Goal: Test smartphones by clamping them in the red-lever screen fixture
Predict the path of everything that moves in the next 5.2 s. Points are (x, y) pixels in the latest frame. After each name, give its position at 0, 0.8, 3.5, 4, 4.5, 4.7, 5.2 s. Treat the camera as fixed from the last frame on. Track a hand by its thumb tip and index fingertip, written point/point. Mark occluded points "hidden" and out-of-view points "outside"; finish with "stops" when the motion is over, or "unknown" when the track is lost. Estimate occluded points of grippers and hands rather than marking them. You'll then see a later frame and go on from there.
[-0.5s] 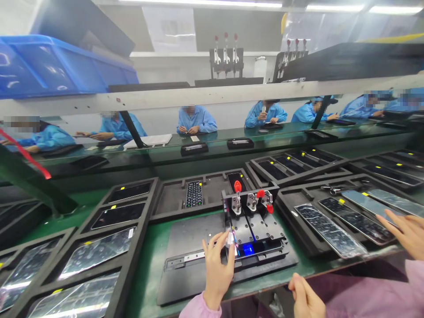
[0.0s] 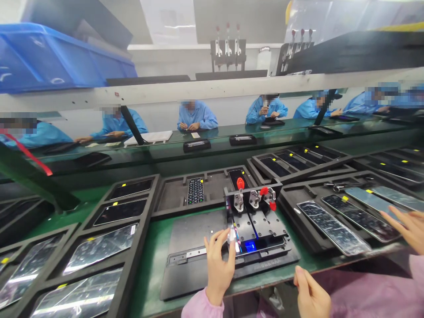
smartphone with yellow sticker: (250, 244) (250, 244) (189, 254) (178, 260) (183, 257) stops
black sliding phone holder: (256, 252) (256, 252) (191, 262) (183, 268) stops
left hand: (231, 244)/(231, 232) (231, 242)/(232, 233) (167, 285)/(165, 232) (169, 286)/(139, 253) (175, 286)/(144, 253) (175, 286)/(144, 255) (171, 290)/(142, 260)
right hand: (297, 270)/(298, 288) (296, 263)/(312, 292) unknown

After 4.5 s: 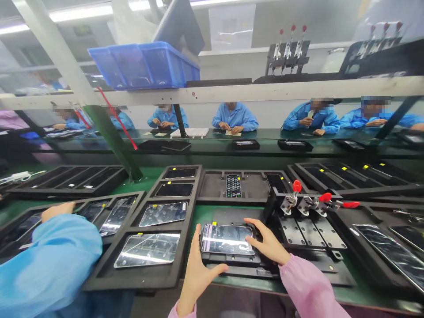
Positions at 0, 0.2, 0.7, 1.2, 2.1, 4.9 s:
smartphone with yellow sticker: (228, 239) (228, 240) (228, 240) (228, 240) (228, 238) (211, 185)
right hand: (249, 236)/(246, 220) (248, 237)/(243, 221) (247, 238)/(241, 220) (245, 232)/(244, 216) (248, 238)/(244, 217) (276, 177)/(278, 175)

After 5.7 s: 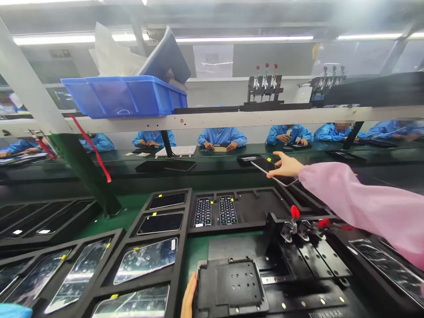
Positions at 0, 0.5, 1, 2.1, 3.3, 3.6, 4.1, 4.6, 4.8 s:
smartphone with yellow sticker: (273, 170) (242, 300) outside (239, 311) (228, 288) (238, 289) (239, 288) (252, 291) (288, 290)
black sliding phone holder: (231, 286) (231, 286) (231, 286) (231, 286) (231, 286) (231, 286) (231, 286) (244, 293) (278, 293)
right hand: (268, 174)/(274, 154) outside/(253, 269) outside/(255, 274) (264, 316)/(254, 272) (254, 306)/(233, 250) (261, 305)/(238, 254) (267, 301)/(241, 255) (306, 271)/(299, 246) (308, 238)/(306, 221)

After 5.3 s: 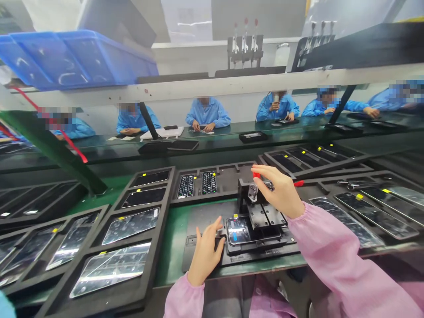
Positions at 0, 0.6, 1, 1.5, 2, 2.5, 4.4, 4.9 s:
smartphone with yellow sticker: (249, 229) (234, 231) (229, 232) (236, 231) stops
black sliding phone holder: (250, 238) (234, 239) (229, 240) (237, 240) stops
red-handled clamp lever: (257, 176) (257, 175) (256, 174) (257, 174) (259, 205) (255, 202) stops
left hand: (218, 238)/(221, 218) (201, 237)/(203, 219) (196, 240)/(195, 221) (203, 238)/(203, 222) (207, 244)/(215, 232) (211, 257)/(219, 236) (202, 235)/(198, 219) (201, 234)/(198, 219)
right hand: (258, 179)/(251, 171) (255, 179)/(249, 169) (253, 177)/(248, 167) (253, 176)/(248, 167) (258, 227)/(256, 209) (258, 227)/(254, 208) unknown

